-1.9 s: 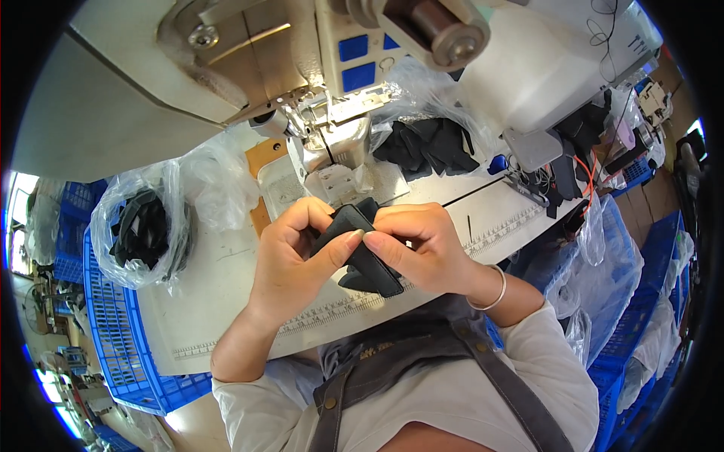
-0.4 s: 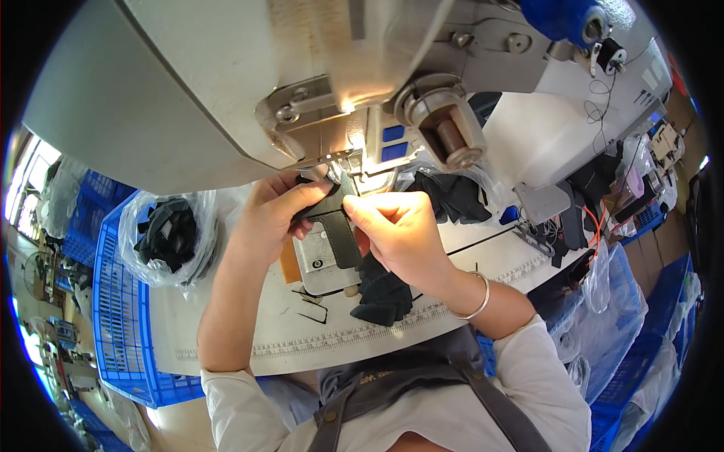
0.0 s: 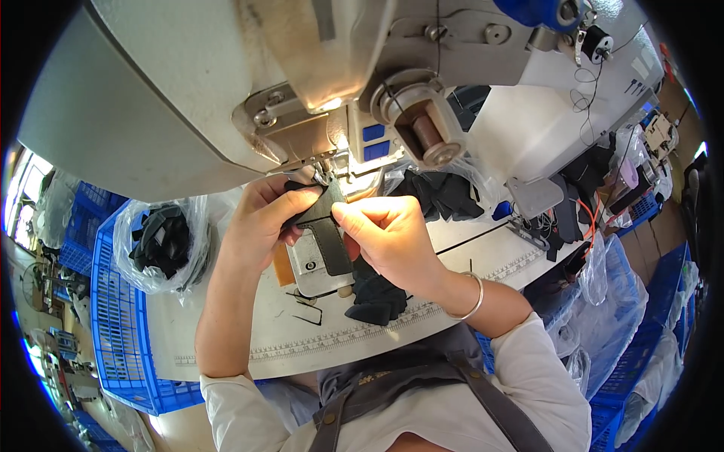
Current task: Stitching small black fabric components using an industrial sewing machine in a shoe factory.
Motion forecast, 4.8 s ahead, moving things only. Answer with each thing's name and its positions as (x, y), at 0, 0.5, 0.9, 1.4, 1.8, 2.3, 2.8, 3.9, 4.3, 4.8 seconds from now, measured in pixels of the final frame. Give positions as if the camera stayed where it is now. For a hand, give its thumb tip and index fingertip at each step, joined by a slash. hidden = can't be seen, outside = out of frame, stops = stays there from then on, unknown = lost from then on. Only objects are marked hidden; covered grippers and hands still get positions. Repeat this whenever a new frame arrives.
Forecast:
black fabric shoe component: (322, 219) (317, 213) (314, 210) (308, 199) (313, 206) (147, 226) (136, 220) hidden hidden hidden
dark grey fabric piece: hidden hidden hidden hidden hidden (370, 312) (370, 312) (372, 302) (353, 307) (365, 278)
black fabric strip piece: hidden hidden hidden hidden hidden hidden hidden (445, 231) (452, 237) (400, 307)
pile of black fabric pieces: (438, 194) (438, 194) (438, 194) (438, 194) (438, 194) (424, 190) (430, 233) (430, 214) stops
left hand: (308, 192)/(317, 188) (316, 198)/(313, 207) (314, 195)/(314, 200) (303, 174)/(307, 173) (306, 178)/(311, 182) (143, 225)/(132, 220) (131, 224)/(126, 221) (359, 307)/(353, 299) (347, 301)/(353, 289) (378, 278)/(372, 276)
right hand: (337, 208)/(349, 246) (335, 246)/(336, 261) (332, 241)/(333, 257) (325, 216)/(338, 245) (330, 222)/(337, 249) (428, 190)/(431, 162) (454, 248)/(429, 229) (455, 237)/(440, 220) (460, 252)/(448, 247) (408, 295)/(404, 290)

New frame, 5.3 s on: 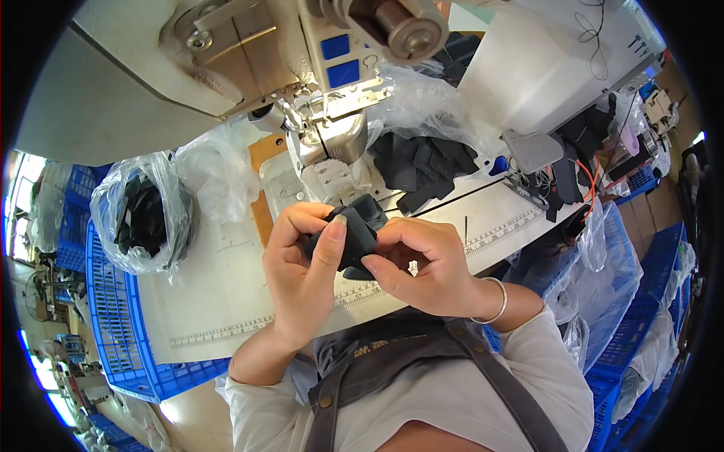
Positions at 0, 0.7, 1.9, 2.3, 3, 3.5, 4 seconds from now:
dark grey fabric piece: (344, 235) (338, 240) (343, 239) (343, 237) (342, 220) (290, 168) (294, 159)
black fabric strip piece: (361, 258) (356, 267) (369, 282) (369, 284) (367, 267) (313, 209) (314, 198)
left hand: (340, 228)/(334, 232) (329, 233)/(317, 239) (342, 247)/(320, 256) (343, 244)/(322, 252) (332, 218)/(333, 227) (286, 142)/(296, 144) (284, 134)/(293, 132)
right hand: (371, 266)/(378, 256) (359, 268)/(367, 260) (372, 276)/(373, 268) (367, 257)/(383, 263) (368, 236)/(386, 245) (321, 170)/(336, 204) (322, 162)/(334, 196)

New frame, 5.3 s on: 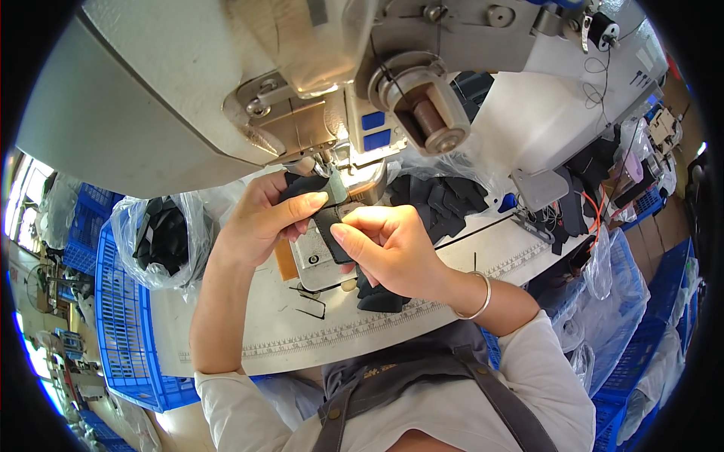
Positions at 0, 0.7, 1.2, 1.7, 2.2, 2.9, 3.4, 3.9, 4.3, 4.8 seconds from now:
dark grey fabric piece: (313, 189) (298, 175) (294, 170) (305, 184) (145, 223) hidden hidden hidden hidden hidden
black fabric strip piece: (333, 232) (324, 216) (319, 203) (324, 213) (156, 235) hidden hidden hidden hidden hidden
dark grey fabric piece: hidden hidden hidden hidden (372, 247) (372, 246) (371, 249) (361, 245) (390, 242) (384, 240)
black fabric strip piece: hidden hidden hidden hidden hidden hidden (443, 210) (433, 228) (407, 279) (405, 281)
left hand: (321, 194)/(318, 201) (311, 183)/(313, 177) (302, 171)/(308, 164) (304, 169)/(311, 175) (146, 218)/(132, 207) (369, 262)/(360, 244) (368, 264)/(360, 249) (357, 264)/(356, 248) (367, 272)/(367, 272) (381, 259)/(369, 234)
right hand: (338, 233)/(343, 254) (332, 213)/(335, 236) (328, 204)/(341, 233) (332, 213)/(341, 236) (455, 212)/(455, 199) (452, 196)/(439, 190) (444, 191)/(443, 186) (440, 224)/(439, 219) (397, 262)/(397, 258) (397, 265)/(406, 260)

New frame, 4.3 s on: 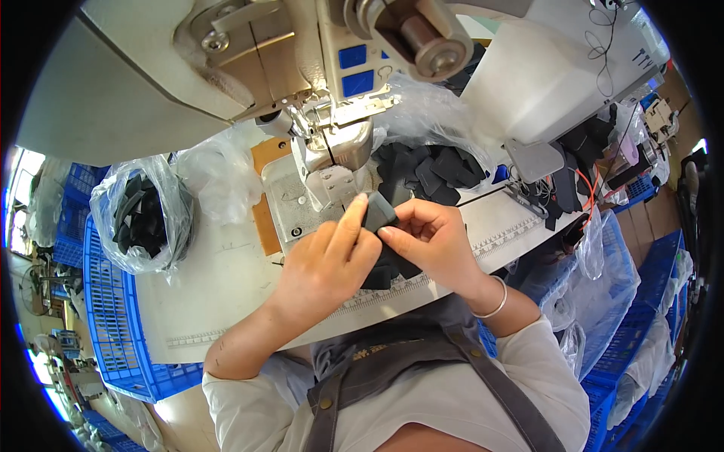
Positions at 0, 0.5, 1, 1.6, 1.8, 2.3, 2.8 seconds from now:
dark grey fabric piece: (377, 211) (371, 209) (342, 232) (349, 236) (348, 236) (347, 228) (351, 226)
black fabric strip piece: (396, 251) (394, 253) (369, 215) (368, 245) (367, 246) (382, 261) (383, 263)
left hand: (353, 245)/(352, 244) (367, 229)/(353, 202) (334, 223)/(332, 220) (343, 225)/(336, 226) (345, 226)/(339, 228) (351, 232)/(342, 225) (350, 235)/(351, 230)
right hand: (384, 233)/(384, 229) (384, 236)/(395, 230) (383, 244)/(386, 235) (373, 257)/(379, 244) (373, 257)/(379, 245) (377, 235)/(389, 242) (379, 235)/(390, 239)

